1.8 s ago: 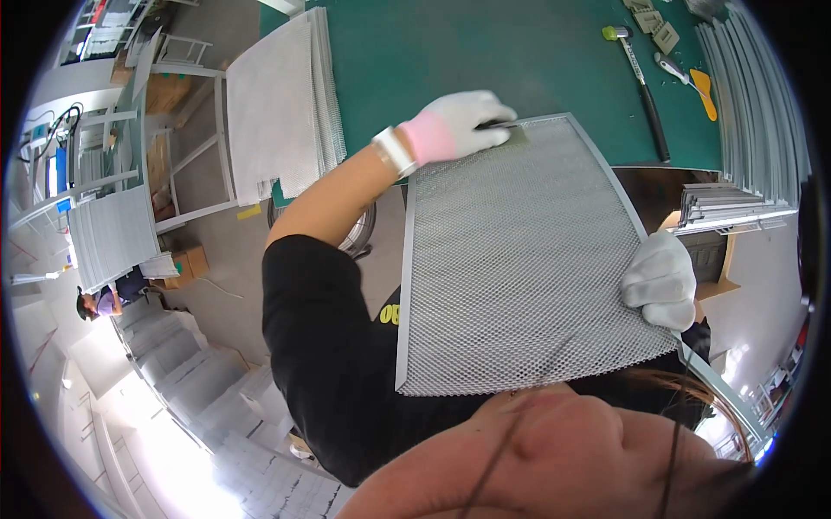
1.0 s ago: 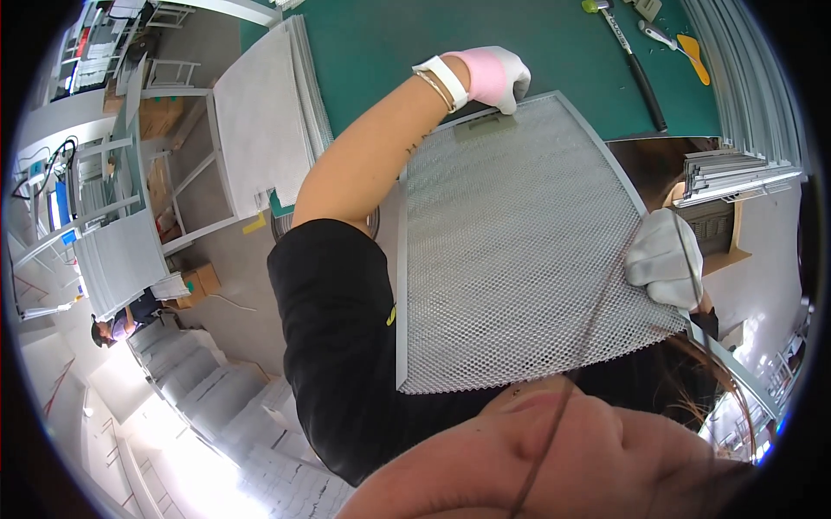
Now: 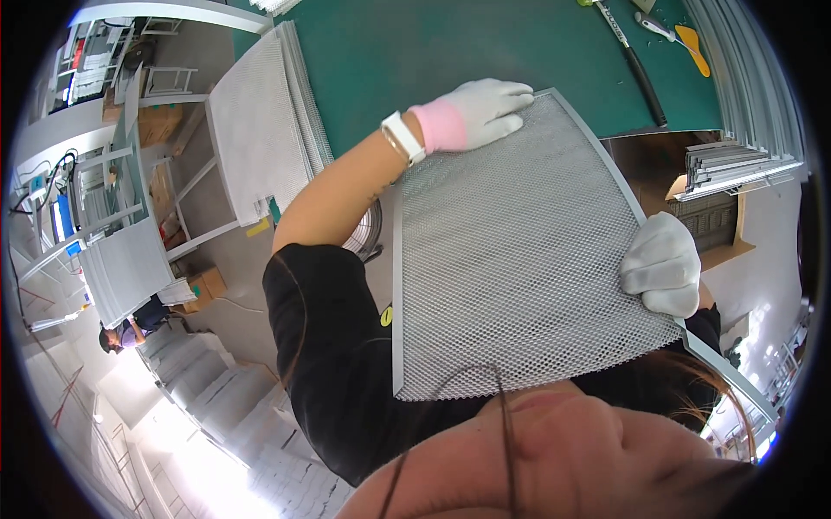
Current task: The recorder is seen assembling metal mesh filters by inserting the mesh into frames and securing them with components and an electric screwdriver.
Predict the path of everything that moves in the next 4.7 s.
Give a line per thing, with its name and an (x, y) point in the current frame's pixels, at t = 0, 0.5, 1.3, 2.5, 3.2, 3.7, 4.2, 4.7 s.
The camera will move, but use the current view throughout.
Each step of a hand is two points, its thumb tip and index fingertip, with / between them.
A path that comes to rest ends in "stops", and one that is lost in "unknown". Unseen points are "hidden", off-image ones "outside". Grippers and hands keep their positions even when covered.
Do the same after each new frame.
metal mesh filter with aluminum frame: (514, 240) (513, 240) (509, 240) (515, 158) (463, 115) (446, 71) (443, 81) (417, 77)
left hand: (517, 122)/(526, 101) (491, 126)/(507, 107) (500, 117)/(521, 102) (288, 311)/(307, 257) (314, 205)/(303, 187) (292, 94)/(270, 91) (295, 92)/(242, 77) (278, 74)/(239, 89)
right hand: (636, 307)/(659, 284) (635, 315)/(658, 289) (636, 308)/(658, 284) (676, 153)/(657, 125) unknown

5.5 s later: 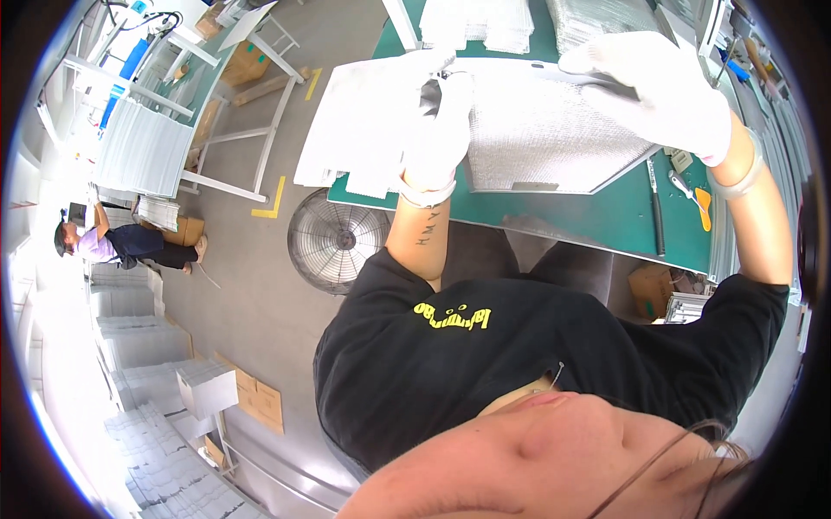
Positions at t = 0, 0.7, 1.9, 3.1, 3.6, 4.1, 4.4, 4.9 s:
metal mesh filter with aluminum frame: (543, 130) (543, 142) (537, 158) (566, 119) (505, 85) (550, 97) stops
mallet with black handle and yellow-green head: (654, 197) (654, 197) (654, 197) (654, 197) (662, 191) (727, 199) (785, 188) (714, 166)
left hand: (457, 79)/(447, 57) (458, 94)/(444, 73) (491, 127)/(481, 103) (456, 72)/(450, 51) (632, 163)/(669, 149) (651, 140)/(663, 94) (656, 126)/(669, 79) (658, 127)/(661, 67)
right hand: (602, 89)/(570, 63) (552, 84)/(517, 44) (565, 143)/(546, 100) (683, 112)/(688, 77) (657, 206)/(661, 191) (722, 236)/(732, 191) (757, 224)/(774, 182) (716, 217)/(718, 176)

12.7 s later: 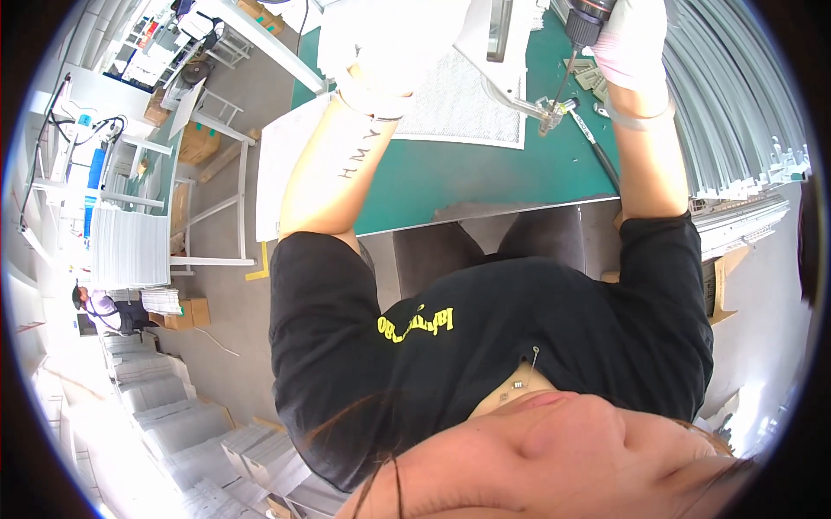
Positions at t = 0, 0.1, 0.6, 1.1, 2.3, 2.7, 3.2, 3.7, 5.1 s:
orange electric screwdriver with gray screw feeder: (587, 18) (571, 13) (584, 15) (602, 16) (594, 61) (591, 83) (600, 89) (595, 89) (597, 99)
left hand: outside outside outside outside (466, 23)/(482, 0) (493, 79)/(505, 64) (507, 242)/(496, 214) (447, 281)/(441, 284) (583, 150)/(587, 130)
right hand: outside outside outside outside (688, 106)/(653, 48) (611, 98)/(574, 59) (615, 107)/(579, 60) (616, 106)/(573, 59) (601, 113)/(558, 96)

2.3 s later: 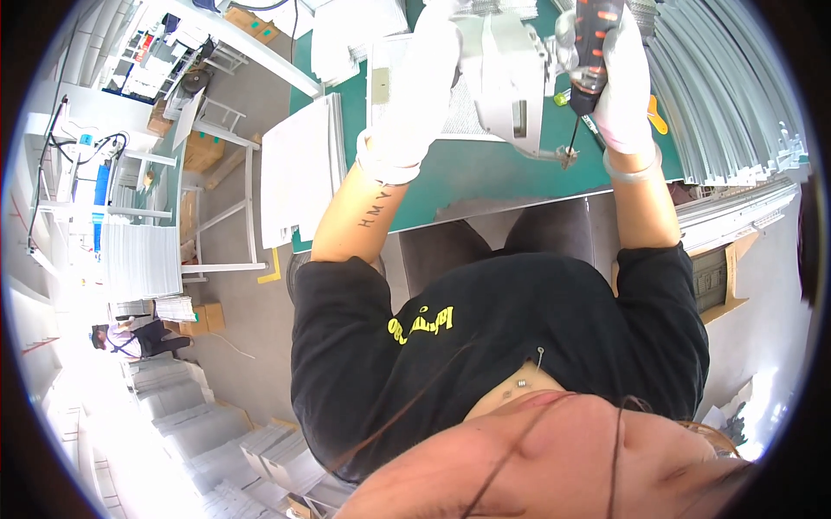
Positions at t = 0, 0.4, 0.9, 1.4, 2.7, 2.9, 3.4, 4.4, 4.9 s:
orange electric screwdriver with gray screw feeder: (592, 54) (591, 77) (600, 83) (595, 83) (598, 92) (613, 99) (610, 107) (584, 93) (537, 82)
left hand: (453, 22)/outside (487, 77)/(499, 60) (508, 246)/(496, 217) (441, 293)/(430, 302) (584, 148)/(588, 126) (595, 150)/(603, 129) (596, 153)/(598, 138) (537, 132)/(551, 118) outside
right hand: (693, 100)/(654, 39) (612, 93)/(572, 52) (616, 103)/(577, 53) (617, 101)/(571, 52) (603, 107)/(558, 90) (617, 119)/(572, 104) (556, 154)/(552, 112) (616, 101)/(564, 83) outside

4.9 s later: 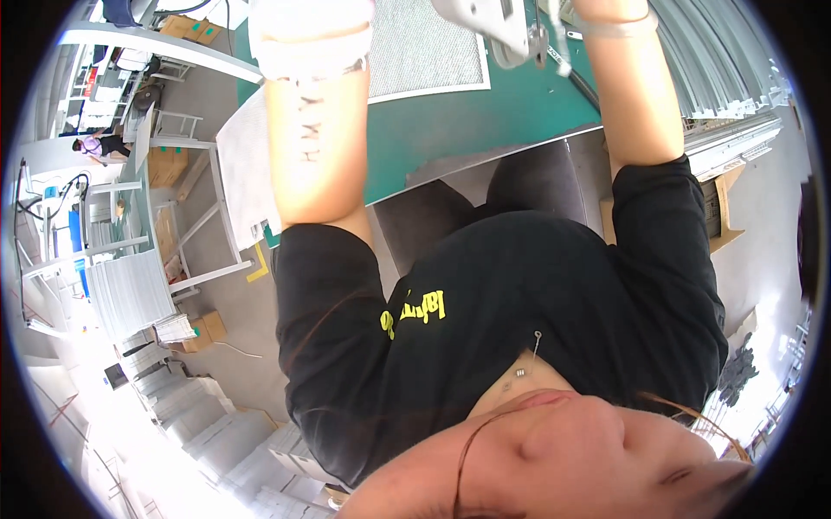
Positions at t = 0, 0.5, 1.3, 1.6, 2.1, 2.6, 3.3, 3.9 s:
orange electric screwdriver with gray screw feeder: (513, 19) (513, 1) outside outside outside outside outside hidden

